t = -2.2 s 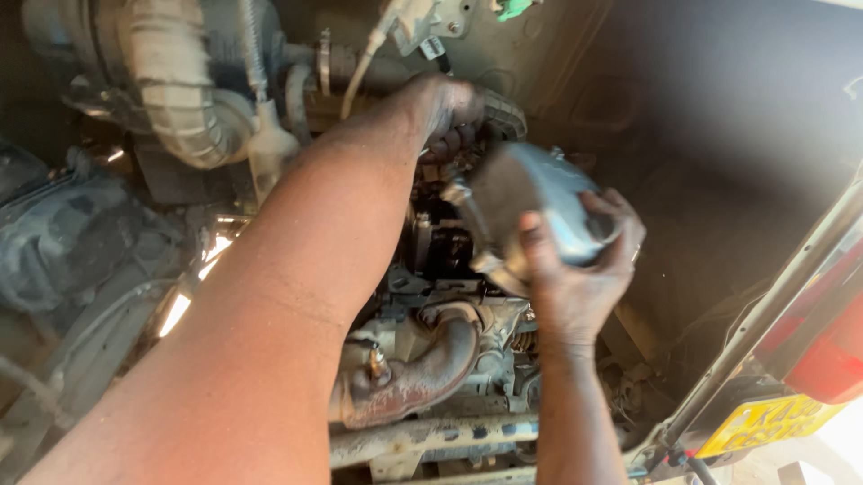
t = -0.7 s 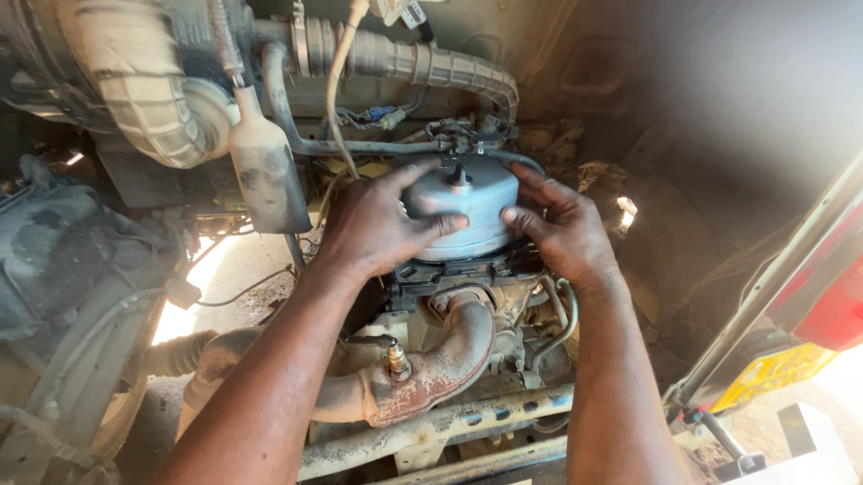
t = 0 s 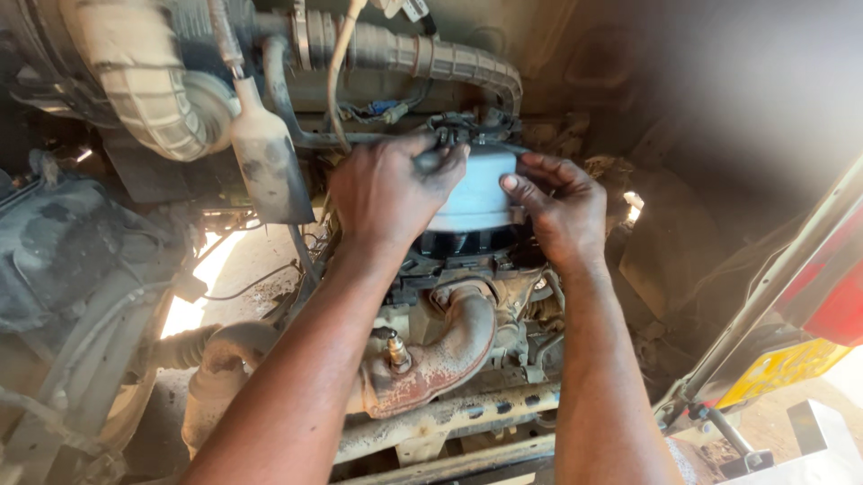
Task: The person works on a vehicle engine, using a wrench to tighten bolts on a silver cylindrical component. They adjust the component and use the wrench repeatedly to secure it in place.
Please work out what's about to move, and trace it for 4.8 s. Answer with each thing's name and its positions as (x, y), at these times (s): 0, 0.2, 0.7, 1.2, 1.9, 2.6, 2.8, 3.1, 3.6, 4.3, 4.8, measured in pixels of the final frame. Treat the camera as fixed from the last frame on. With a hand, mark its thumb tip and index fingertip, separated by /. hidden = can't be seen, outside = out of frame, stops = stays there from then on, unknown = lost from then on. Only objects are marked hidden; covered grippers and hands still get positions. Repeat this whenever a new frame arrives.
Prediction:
silver cylindrical engine cover: (472, 191) (470, 186) (470, 179) (474, 178) (479, 206) (473, 204) (472, 199) (475, 203) (479, 196) (482, 224) (482, 224)
small metal bolt: hidden hidden hidden hidden hidden hidden hidden hidden hidden (401, 310) (547, 214)
left hand: (461, 152)/(435, 162) (461, 141)/(433, 165) (459, 133)/(432, 139) (462, 133)/(436, 142) (486, 186)/(457, 185) (382, 259)/(395, 231) (387, 256)/(397, 239) (389, 265)/(400, 247) (412, 219)/(398, 217) (326, 249)/(344, 231) (343, 255)/(367, 267)
right hand: (507, 183)/(522, 161) (512, 212)/(513, 164) (509, 233)/(511, 200) (511, 224)/(515, 206) (519, 193)/(525, 158) (455, 142)/(476, 145) (428, 129)/(429, 141) (431, 153)/(456, 145) (446, 122)/(481, 125) (378, 304)/(399, 278) (554, 193)/(552, 184)

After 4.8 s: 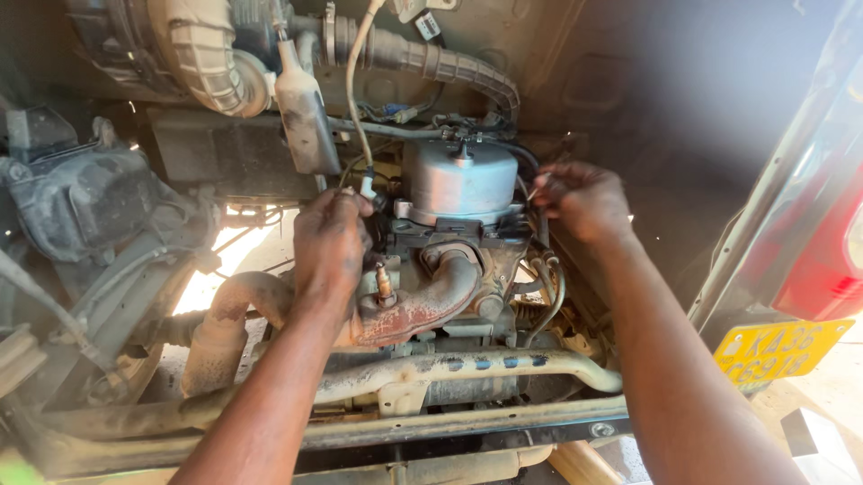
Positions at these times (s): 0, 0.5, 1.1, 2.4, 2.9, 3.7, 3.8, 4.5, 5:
small metal bolt: (531, 195) (524, 194) (523, 200) (522, 206) (523, 204) (507, 193) (505, 191) hidden hidden
small metal bolt: hidden hidden hidden hidden (347, 214) (367, 216) (369, 221) hidden hidden
left hand: (352, 201)/(370, 213) (358, 201)/(376, 218) (365, 206)/(379, 220) (334, 192)/(361, 194) (327, 187)/(379, 202) (335, 184)/(378, 215) (362, 189)/(384, 197) (325, 193)/(352, 198) (326, 191)/(353, 198)
right hand: (540, 182)/(540, 176) (530, 197)/(521, 189) (523, 198)/(530, 192) (518, 199)/(523, 189) (519, 200)/(523, 198) (387, 213)/(375, 207) (391, 233)/(386, 221) (403, 153)/(389, 149) (405, 164)/(394, 161)

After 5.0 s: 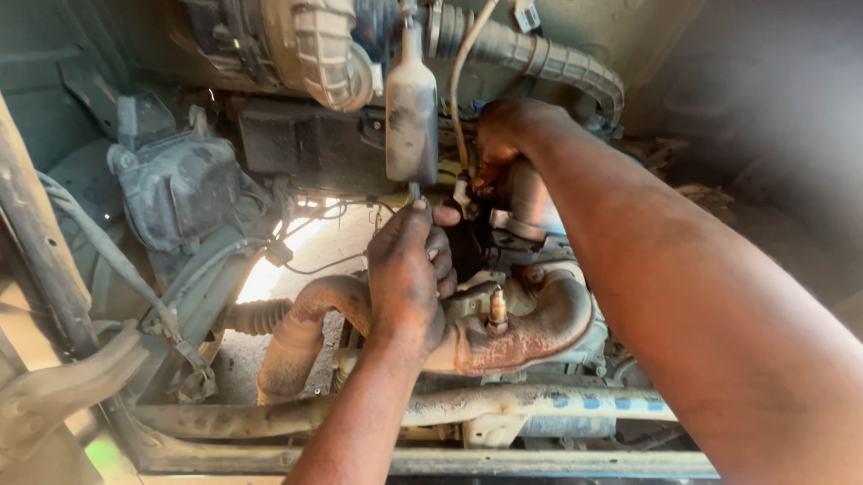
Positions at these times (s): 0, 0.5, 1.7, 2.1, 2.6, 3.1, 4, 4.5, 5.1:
left hand: (422, 212)/(451, 222) (424, 209)/(452, 223) (429, 209)/(454, 223) (432, 212)/(454, 223) (434, 213)/(454, 221) (432, 210)/(455, 224) (429, 235)/(450, 211) (449, 241)/(455, 190) (462, 245)/(482, 234)
right hand: (489, 179)/(473, 175) (483, 174)/(469, 170) (483, 172)/(470, 170) (478, 174)/(468, 171) (480, 168)/(471, 166) (484, 173)/(475, 171) (478, 174)/(471, 169) (465, 238)/(457, 234) (642, 194)/(636, 171)

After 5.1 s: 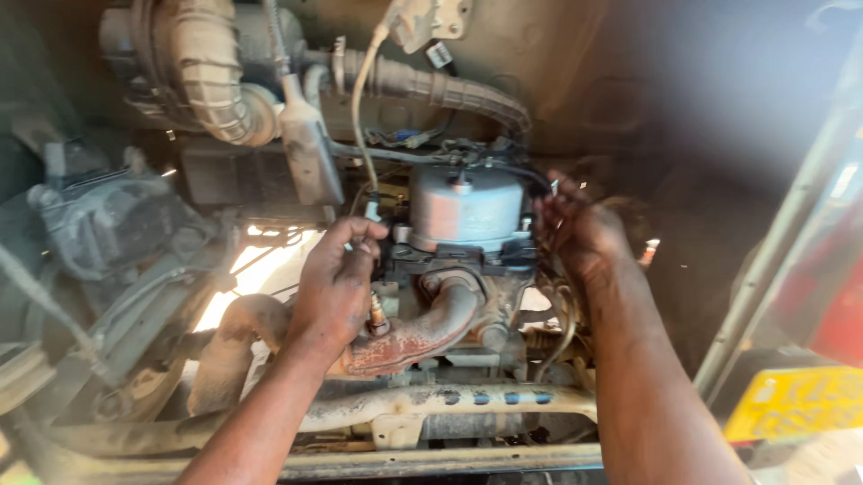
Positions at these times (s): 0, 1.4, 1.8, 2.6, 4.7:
left hand: (366, 250)/(385, 239) (415, 207)/(410, 201) (413, 210)/(403, 207) (413, 210)/(399, 208) (430, 234)/(407, 219)
right hand: (560, 198)/(553, 178) (517, 209)/(515, 187) (521, 203)/(521, 191) (519, 198)/(517, 197) outside

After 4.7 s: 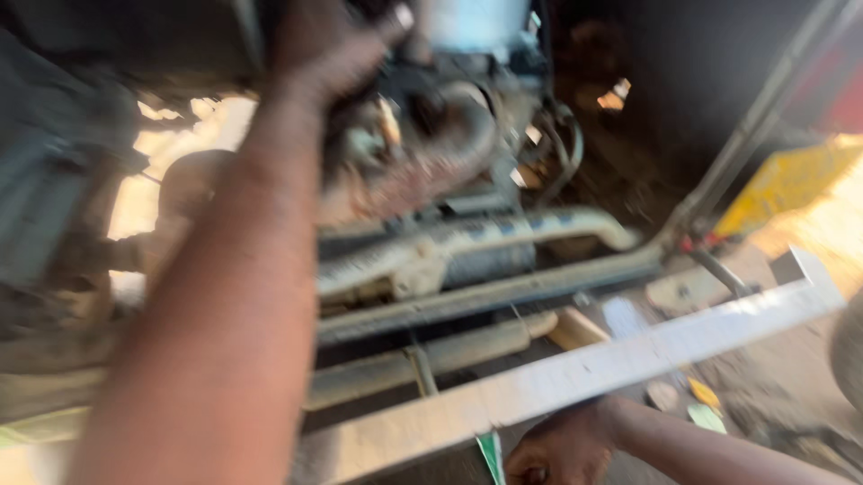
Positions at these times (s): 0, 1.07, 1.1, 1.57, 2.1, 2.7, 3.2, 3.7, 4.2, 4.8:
left hand: (399, 15)/outside outside outside outside outside outside outside outside outside outside
right hand: (534, 462)/(519, 472) outside outside outside outside (655, 118)/(644, 9) (611, 346)/(577, 317) (617, 248)/(595, 256) outside outside

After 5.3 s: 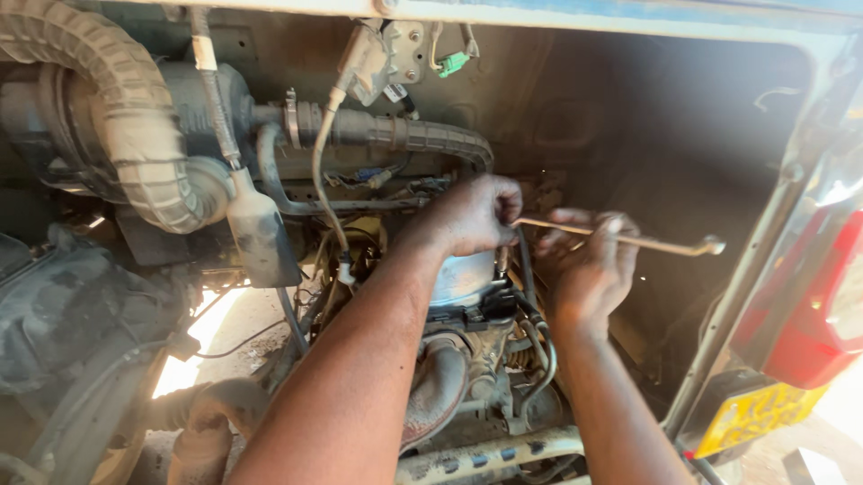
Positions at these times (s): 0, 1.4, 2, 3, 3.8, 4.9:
long ring wrench: (614, 237) (522, 194) (612, 228) (588, 211) (514, 204) (512, 211)
left hand: (514, 240)/(508, 223) (524, 247)/(504, 220) (515, 241)/(504, 221) (515, 247)/(504, 225) (519, 259)/(501, 223) (526, 253)/(510, 227)
right hand: (615, 223)/(602, 219) (523, 180)/(509, 180) (599, 231)/(578, 229) (608, 196)/(580, 193) (518, 182)/(505, 181) (521, 185)/(515, 188)

